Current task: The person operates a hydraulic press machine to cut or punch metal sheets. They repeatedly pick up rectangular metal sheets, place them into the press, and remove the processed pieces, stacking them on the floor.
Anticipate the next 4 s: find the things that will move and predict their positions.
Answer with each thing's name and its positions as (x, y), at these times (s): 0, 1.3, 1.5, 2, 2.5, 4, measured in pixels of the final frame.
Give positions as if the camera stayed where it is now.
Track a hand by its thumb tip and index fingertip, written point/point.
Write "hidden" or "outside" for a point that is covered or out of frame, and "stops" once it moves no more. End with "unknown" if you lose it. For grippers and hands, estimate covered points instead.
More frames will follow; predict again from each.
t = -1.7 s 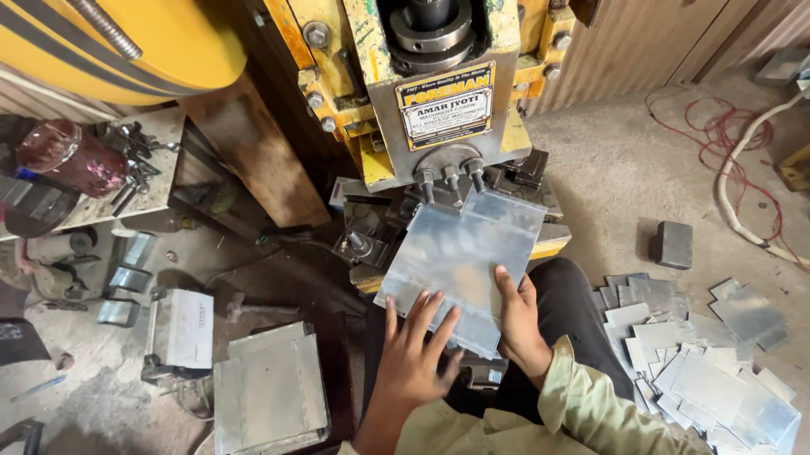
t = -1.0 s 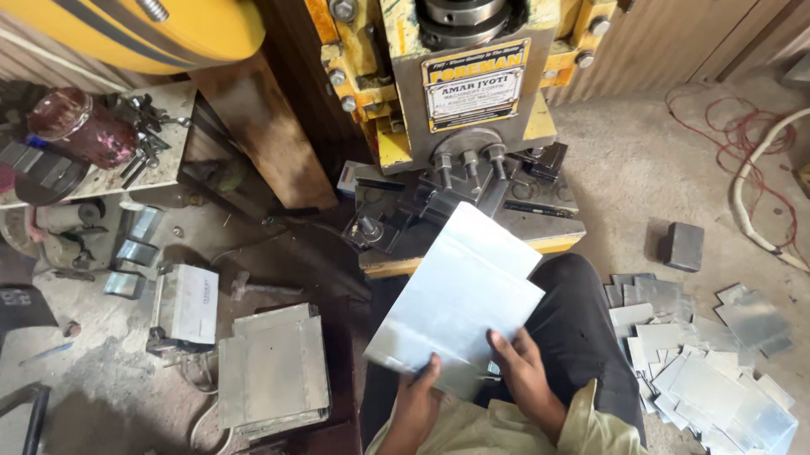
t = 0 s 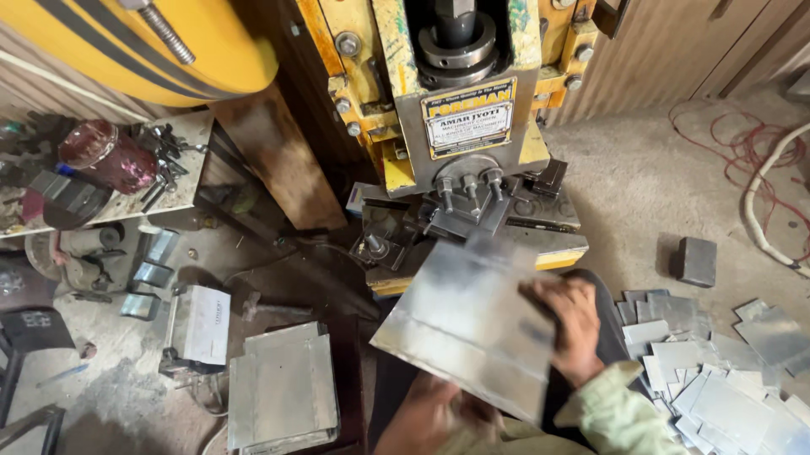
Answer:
galvanized metal sheet: (468, 326) (480, 311) (481, 301) (477, 268) (593, 265) (710, 394)
galvanized metal sheet: (283, 391) (283, 391) (283, 391) (283, 391) (283, 391) (472, 272)
left hand: (454, 375)/(473, 343) (457, 383)/(466, 371) (463, 368)/(462, 346) (461, 311)/(464, 292) (362, 322)/(342, 315) (418, 361)/(401, 336)
right hand: (517, 322)/(537, 285) (516, 344)/(511, 328) (519, 324)/(516, 306) (516, 267)/(509, 260) (645, 358)/(651, 333) (512, 301)/(503, 286)

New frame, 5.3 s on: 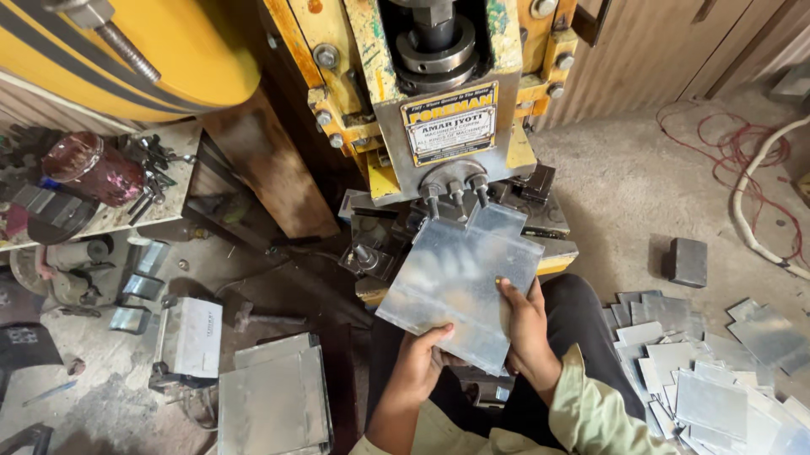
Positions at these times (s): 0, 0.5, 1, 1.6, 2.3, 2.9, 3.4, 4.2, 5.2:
galvanized metal sheet: (462, 286) (456, 299) (484, 314) (478, 275) (466, 289) (499, 279) hidden hidden (714, 396)
galvanized metal sheet: (272, 406) (272, 406) (272, 406) (272, 406) (272, 406) (272, 406) (272, 402) (277, 395) (466, 283)
left hand: (446, 329)/(454, 317) (448, 340)/(459, 331) (450, 417)/(469, 366) (444, 323)/(471, 299) (450, 345)/(455, 319) (442, 324)/(451, 317) (328, 359)/(307, 344) (324, 368)/(315, 347) (418, 371)/(411, 352)
right hand: (504, 283)/(505, 266) (516, 311)/(528, 273) (520, 332)/(521, 317) (533, 279)/(515, 264) (514, 298)/(507, 282) (553, 291)/(547, 280) unknown

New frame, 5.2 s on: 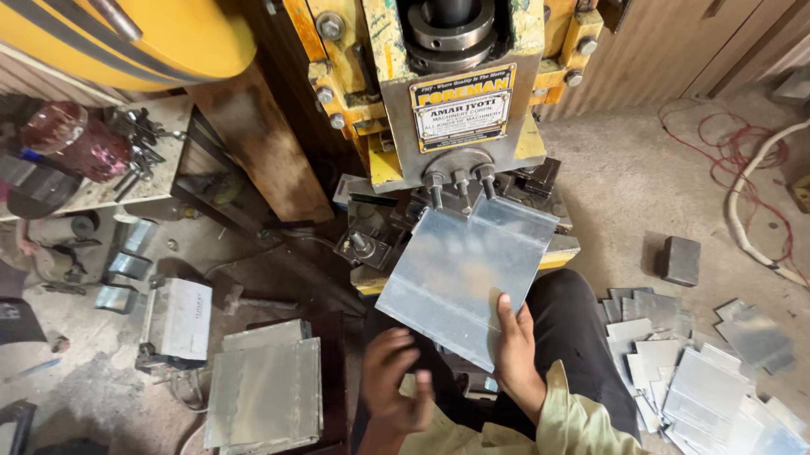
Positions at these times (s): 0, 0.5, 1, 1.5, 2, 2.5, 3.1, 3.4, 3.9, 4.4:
galvanized metal sheet: (466, 278) (467, 294) (462, 319) (459, 282) (499, 310) (475, 270) (458, 306) (467, 305) (467, 278) (472, 274)
left hand: (414, 366)/(407, 348) (429, 341)/(463, 313) (445, 379)/(439, 346) (444, 320)/(452, 299) (423, 421)/(456, 369) (446, 343)/(469, 294) (436, 372)/(438, 356) (451, 360)/(455, 348) (447, 334)/(456, 326) (445, 328)/(456, 313)
right hand: (505, 303)/(495, 287) (531, 305)/(500, 293) (514, 336)/(511, 314) (536, 276)/(525, 263) (524, 343)/(542, 324) (506, 275)/(510, 256) (503, 349)/(497, 333) (512, 327)/(504, 312) (511, 288)/(500, 278) (512, 282)/(502, 271)

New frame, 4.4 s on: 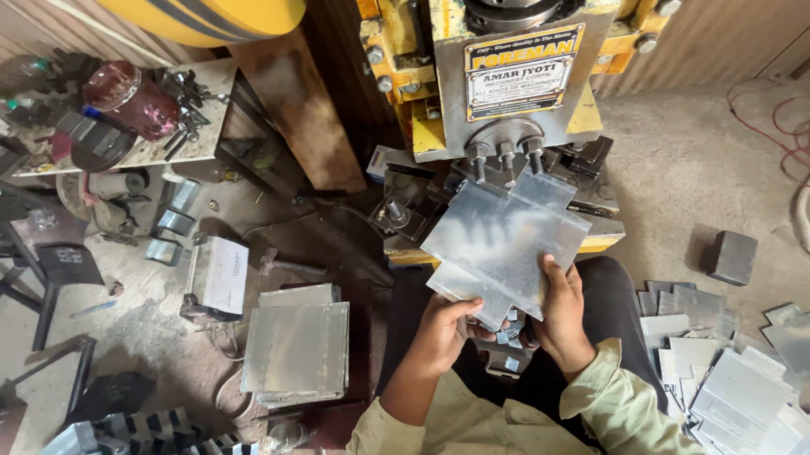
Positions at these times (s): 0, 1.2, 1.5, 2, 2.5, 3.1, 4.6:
galvanized metal sheet: (506, 249) (748, 425) stops
galvanized metal sheet: (295, 348) (304, 350) (315, 327) (499, 298) (505, 252) (517, 313) (525, 291)
left hand: (477, 299)/(489, 285) (353, 332)/(350, 312) (290, 352)/(285, 345) (412, 327)/(406, 315) (475, 328)/(479, 292) (459, 343)/(466, 323) (473, 368)/(487, 333)
right hand: (550, 259)/(540, 248) (654, 320)/(656, 315) (562, 325)/(555, 314) (538, 354)/(531, 328) (540, 270)/(543, 247) (556, 311)/(537, 292) (551, 318)/(553, 303)

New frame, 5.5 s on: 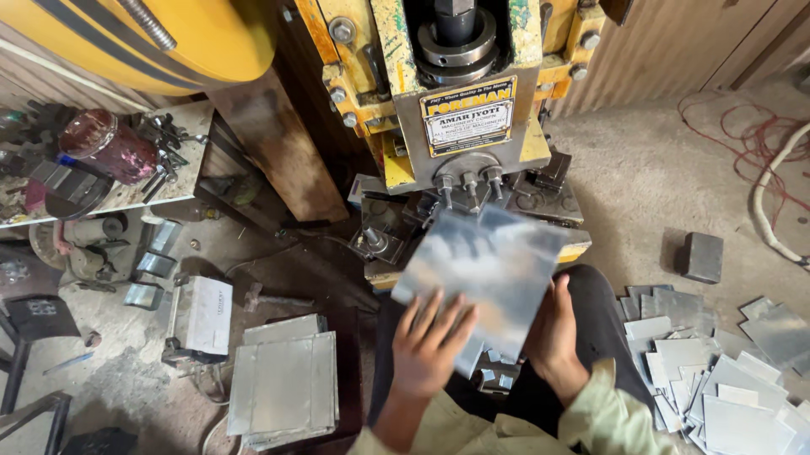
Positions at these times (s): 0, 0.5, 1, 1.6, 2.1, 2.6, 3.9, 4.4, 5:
galvanized metal sheet: (481, 281) (481, 305) (479, 264) (565, 296) hidden hidden (715, 403) stops
galvanized metal sheet: (283, 384) (283, 384) (283, 384) (283, 384) (289, 374) (291, 374) (475, 302) (476, 274) (475, 306)
left hand: (451, 331)/(470, 310) (455, 359)/(457, 346) (452, 302)/(456, 294) (367, 326)/(346, 315) (346, 356)/(337, 336) (347, 349)/(342, 337) (372, 343)/(367, 329) (443, 313)/(464, 285) (457, 368)/(456, 353)
right hand: (553, 281)/(520, 269) (524, 316)/(523, 296) (522, 257)/(520, 245) (625, 315)/(627, 300) (648, 334)/(646, 327) (521, 342)/(518, 325) (509, 341)/(506, 324) (516, 286)/(505, 276) (508, 343)/(510, 324)

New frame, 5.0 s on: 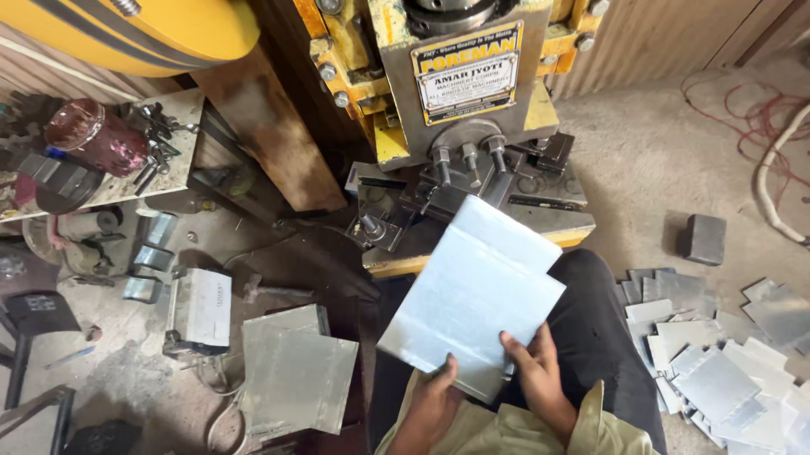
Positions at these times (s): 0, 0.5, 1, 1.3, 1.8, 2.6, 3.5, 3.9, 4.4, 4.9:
galvanized metal sheet: (472, 298) (466, 266) (467, 259) (495, 299) (487, 244) (474, 293) (500, 260) (683, 278) (714, 372) (714, 372)
galvanized metal sheet: (301, 384) (301, 384) (301, 384) (301, 384) (301, 384) (301, 384) (301, 384) (283, 393) (337, 319) (484, 298)
left hand: (455, 360)/(453, 346) (461, 317)/(452, 286) (462, 304)/(458, 283) (440, 409)/(467, 367) (468, 324)/(479, 275) (442, 347)/(445, 332) (430, 309)/(441, 286) (345, 360)/(329, 339) (277, 375)/(252, 362) (384, 347)/(356, 334)
right hand: (506, 335)/(507, 315) (512, 262)/(507, 246) (520, 271)/(536, 229) (516, 327)/(541, 295) (511, 248)/(516, 230) (505, 331)/(507, 312) (541, 278)/(536, 264) (696, 335)/(689, 319) (497, 358)/(483, 351) (514, 336)/(504, 324)

